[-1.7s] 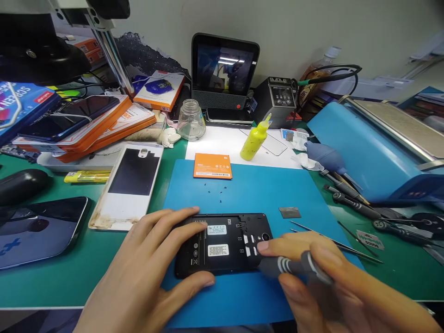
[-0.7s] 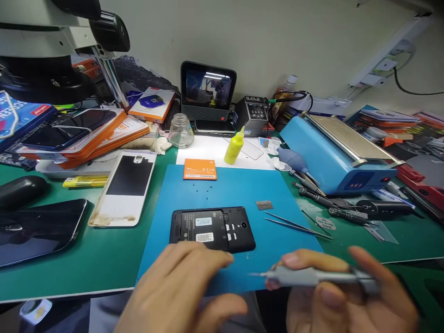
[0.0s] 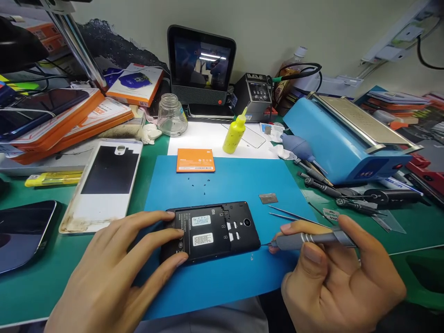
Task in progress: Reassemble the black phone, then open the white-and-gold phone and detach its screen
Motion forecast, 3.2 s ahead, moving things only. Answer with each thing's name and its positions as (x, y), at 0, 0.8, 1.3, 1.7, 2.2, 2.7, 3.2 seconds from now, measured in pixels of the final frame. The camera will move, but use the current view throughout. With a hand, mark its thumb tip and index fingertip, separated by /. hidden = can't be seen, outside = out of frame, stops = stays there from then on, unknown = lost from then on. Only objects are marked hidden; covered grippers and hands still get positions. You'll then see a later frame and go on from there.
gray precision screwdriver: (311, 240) (296, 232) (244, 192) (248, 191) (220, 207) (221, 206) (261, 235)
left hand: (174, 253)/(180, 232) (184, 249)/(181, 232) (189, 237)/(187, 221) (181, 228)/(188, 221) (173, 230)/(191, 215) (176, 231)/(191, 216) (187, 242)/(188, 219)
right hand: (298, 233)/(333, 206) (281, 230)/(316, 205) (236, 194)/(245, 179) (243, 189)/(260, 172) (222, 201)/(232, 170) (223, 201)/(231, 171) (249, 229)/(247, 214)

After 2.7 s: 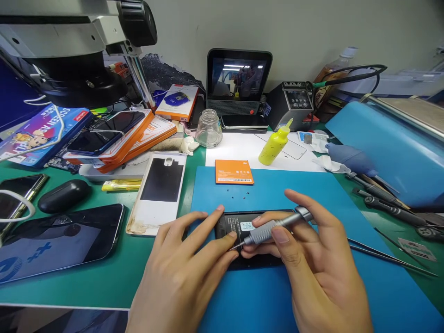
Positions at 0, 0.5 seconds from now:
gray precision screwdriver: (275, 228) (335, 272)
left hand: (221, 247)/(234, 233) (231, 260)/(231, 236)
right hand: (276, 223)/(283, 191) (312, 260)/(313, 243)

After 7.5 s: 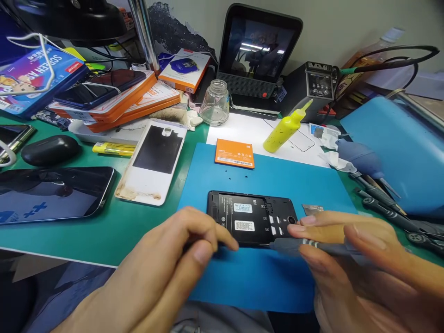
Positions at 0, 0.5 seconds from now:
left hand: (214, 246)/(229, 253) (221, 252)/(220, 265)

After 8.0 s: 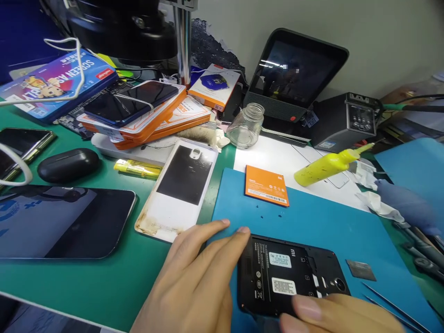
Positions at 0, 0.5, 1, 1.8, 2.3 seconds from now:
gray precision screwdriver: hidden (387, 252) (341, 275) (318, 286) (328, 295)
left hand: (207, 262)/(248, 233) (232, 266)/(247, 234) (230, 284)/(249, 270) stops

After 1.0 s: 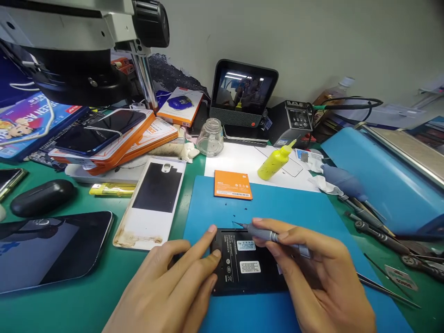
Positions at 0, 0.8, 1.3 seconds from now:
gray precision screwdriver: (277, 240) (264, 253) (268, 256)
right hand: (275, 243)/(278, 236) (271, 252)/(272, 213) (276, 250)/(279, 214)

